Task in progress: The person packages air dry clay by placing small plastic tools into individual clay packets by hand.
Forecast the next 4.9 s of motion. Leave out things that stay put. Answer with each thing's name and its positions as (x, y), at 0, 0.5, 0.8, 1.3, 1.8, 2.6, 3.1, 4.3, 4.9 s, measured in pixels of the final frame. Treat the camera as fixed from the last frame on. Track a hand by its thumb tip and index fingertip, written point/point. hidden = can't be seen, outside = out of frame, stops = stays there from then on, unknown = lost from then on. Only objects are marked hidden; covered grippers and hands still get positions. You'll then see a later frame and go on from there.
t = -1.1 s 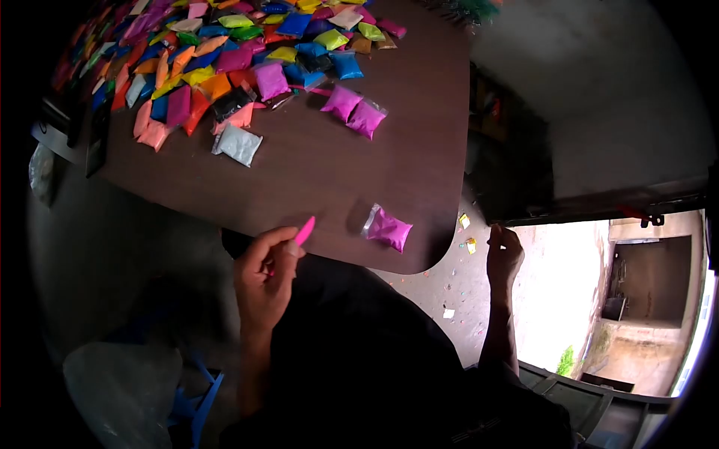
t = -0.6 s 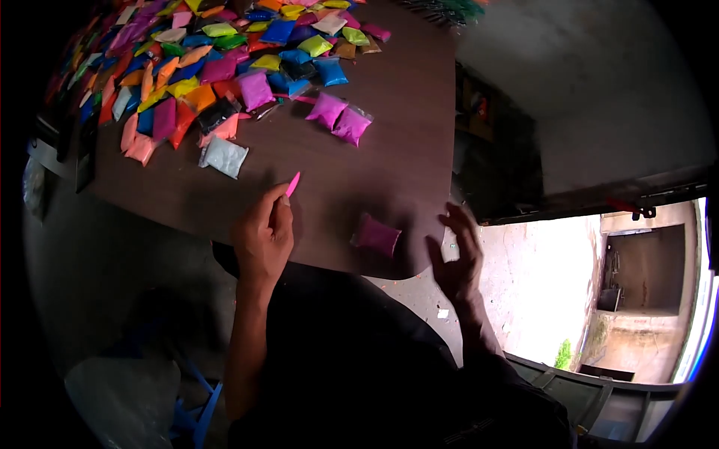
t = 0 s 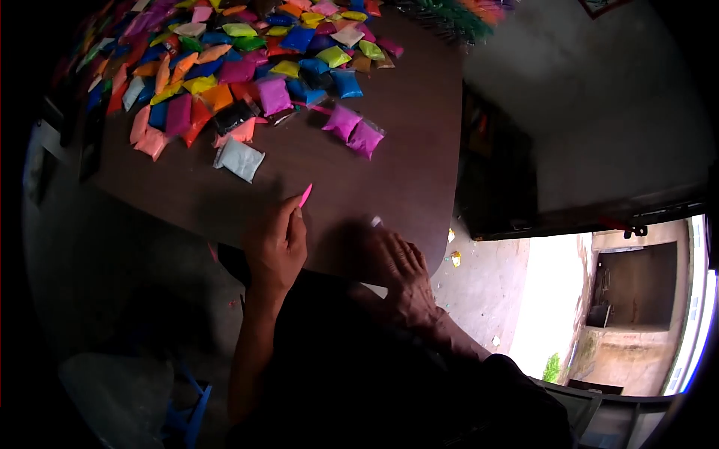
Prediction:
magenta clay packet: (372, 241) (375, 239) (378, 240) (377, 239) (381, 228) (385, 226) (384, 224) (384, 220) (388, 151)
right hand: (358, 287)/(374, 236) (368, 281)/(387, 231) (360, 285)/(379, 235) (362, 280)/(381, 227) (369, 272)/(380, 235) (369, 264)/(381, 226) (376, 268)/(388, 228) (380, 254)/(386, 222) (389, 169)/(389, 149)

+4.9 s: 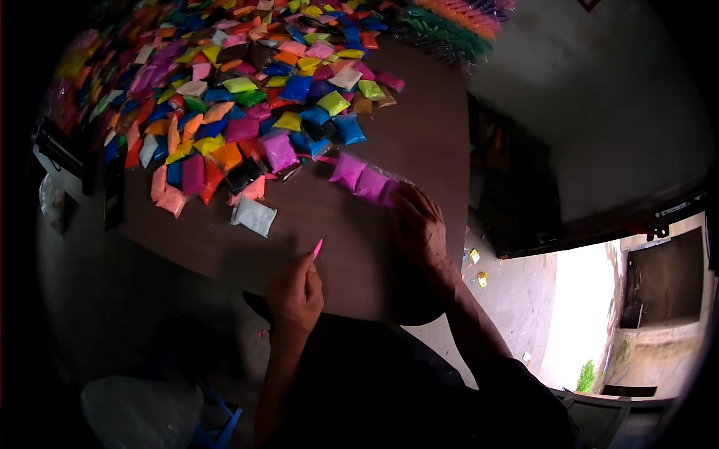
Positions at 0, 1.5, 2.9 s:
small pink plastic tool: (317, 249) hidden (277, 227)
light magenta clay packet: (279, 152) (279, 152) (345, 224)
left hand: (311, 265)/(310, 254) (264, 259)/(263, 250) (270, 233)/(267, 220)
right hand: (396, 212)/(394, 194) (266, 217)/(263, 204) (351, 231)/(348, 218)

